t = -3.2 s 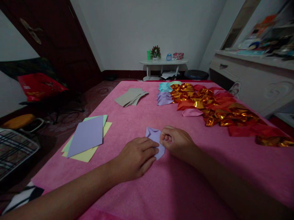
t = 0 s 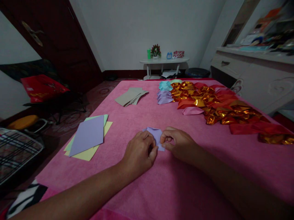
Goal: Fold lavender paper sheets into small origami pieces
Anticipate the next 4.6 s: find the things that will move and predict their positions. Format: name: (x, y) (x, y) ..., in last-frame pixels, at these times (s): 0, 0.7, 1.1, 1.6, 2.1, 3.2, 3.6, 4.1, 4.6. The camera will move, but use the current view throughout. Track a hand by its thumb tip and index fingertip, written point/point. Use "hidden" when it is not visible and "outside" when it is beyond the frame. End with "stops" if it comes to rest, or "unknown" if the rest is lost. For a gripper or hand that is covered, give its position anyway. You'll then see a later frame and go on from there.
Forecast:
left hand: (155, 147)/(155, 148) (153, 145)/(160, 144) (153, 145)/(161, 145) (142, 134)/(149, 133) (147, 134)/(157, 132) (148, 137)/(147, 142) (148, 136)/(145, 138) (149, 139)/(146, 139) (152, 139)/(150, 138)
right hand: (166, 144)/(163, 145) (165, 143)/(161, 144) (162, 147)/(160, 143) (167, 147)/(162, 144) (163, 151)/(161, 148) (163, 135)/(165, 139) (163, 134)/(164, 135) stops

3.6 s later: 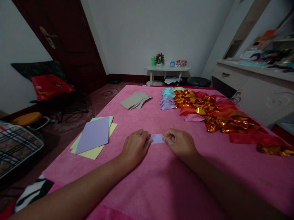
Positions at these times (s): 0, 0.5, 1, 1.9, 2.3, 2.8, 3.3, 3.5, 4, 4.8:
folded lavender origami piece: (157, 139) (157, 139) (157, 139) (156, 134) (155, 133) (156, 133) (156, 134) (156, 135) (156, 138) (154, 132)
left hand: (151, 139)/(148, 141) (152, 142)/(149, 142) (156, 142)/(153, 141) (153, 134)/(153, 137) (153, 133)/(151, 136) (155, 135)/(151, 139) (155, 135)/(147, 131) (156, 136)/(152, 130) (155, 134)/(153, 140) (149, 128)/(150, 131)
right hand: (165, 138)/(166, 140) (164, 139)/(164, 139) (165, 140)/(165, 140) (162, 137)/(165, 139) (161, 137)/(162, 137) (162, 134)/(166, 137) (160, 135)/(165, 134) (158, 136)/(162, 136) (159, 134)/(162, 140) (162, 134)/(162, 130)

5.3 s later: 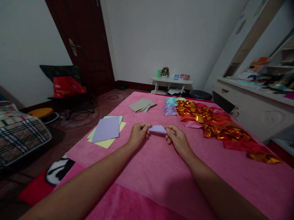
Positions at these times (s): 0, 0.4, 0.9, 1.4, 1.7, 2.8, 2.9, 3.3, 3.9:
folded lavender origami piece: (158, 130) (158, 130) (159, 131) (159, 131) (158, 131) (164, 130) stops
left hand: (152, 124)/(152, 131) (157, 131)/(155, 127) (158, 131)/(156, 129) (159, 132)/(157, 129) (157, 133)/(156, 127) (162, 126)/(158, 131) (162, 125)/(159, 132) (162, 126)/(159, 134) (161, 125)/(158, 134)
right hand: (167, 128)/(165, 130) (162, 133)/(164, 129) (161, 134)/(162, 131) (163, 134)/(162, 132) (164, 132)/(162, 131) (170, 128)/(171, 134) (170, 129)/(171, 134) (171, 128)/(170, 135) (170, 128)/(170, 137)

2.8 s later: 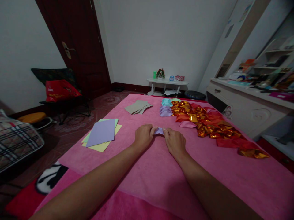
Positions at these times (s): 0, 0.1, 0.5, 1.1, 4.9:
folded lavender origami piece: (159, 131) (159, 131) (159, 131) (159, 131) (162, 114)
left hand: (157, 127)/(153, 132) (157, 126)/(154, 133) (157, 127)/(154, 135) (156, 126)/(153, 136) (152, 123)/(154, 131)

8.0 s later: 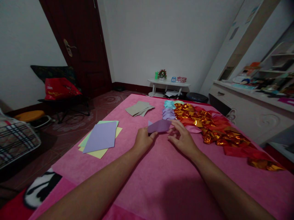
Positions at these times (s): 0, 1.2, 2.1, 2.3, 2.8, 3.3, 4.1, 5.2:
left hand: (157, 132)/(158, 132) (160, 137)/(159, 138) (159, 126)/(157, 126) (159, 124)/(155, 128) (155, 121)/(153, 127) (156, 121)/(153, 128) (155, 121)/(155, 126) (156, 123)/(155, 126)
right hand: (170, 135)/(167, 123) (169, 135)/(169, 137) (169, 125)/(172, 130) (170, 125)/(172, 129) (170, 124)/(172, 129) (171, 124)/(173, 126) stops

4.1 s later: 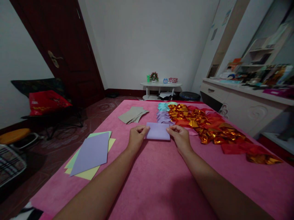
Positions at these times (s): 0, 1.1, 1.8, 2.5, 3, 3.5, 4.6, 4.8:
lavender paper sheet: (158, 131) (159, 132) (159, 133) (158, 135) (159, 141) (160, 141) (159, 139) (159, 135)
left hand: (149, 128)/(149, 133) (151, 129)/(150, 132) (151, 129)/(149, 132) (149, 130)/(146, 126) (149, 138)/(154, 137) (153, 138)/(155, 139) (155, 144)/(152, 128) (155, 139)/(150, 127)
right hand: (167, 128)/(168, 129) (167, 128)/(169, 130) (167, 128)/(170, 129) (166, 130)/(170, 132) (166, 136)/(166, 135) (167, 136)/(166, 133) (165, 133)/(167, 130) (167, 130)/(169, 127)

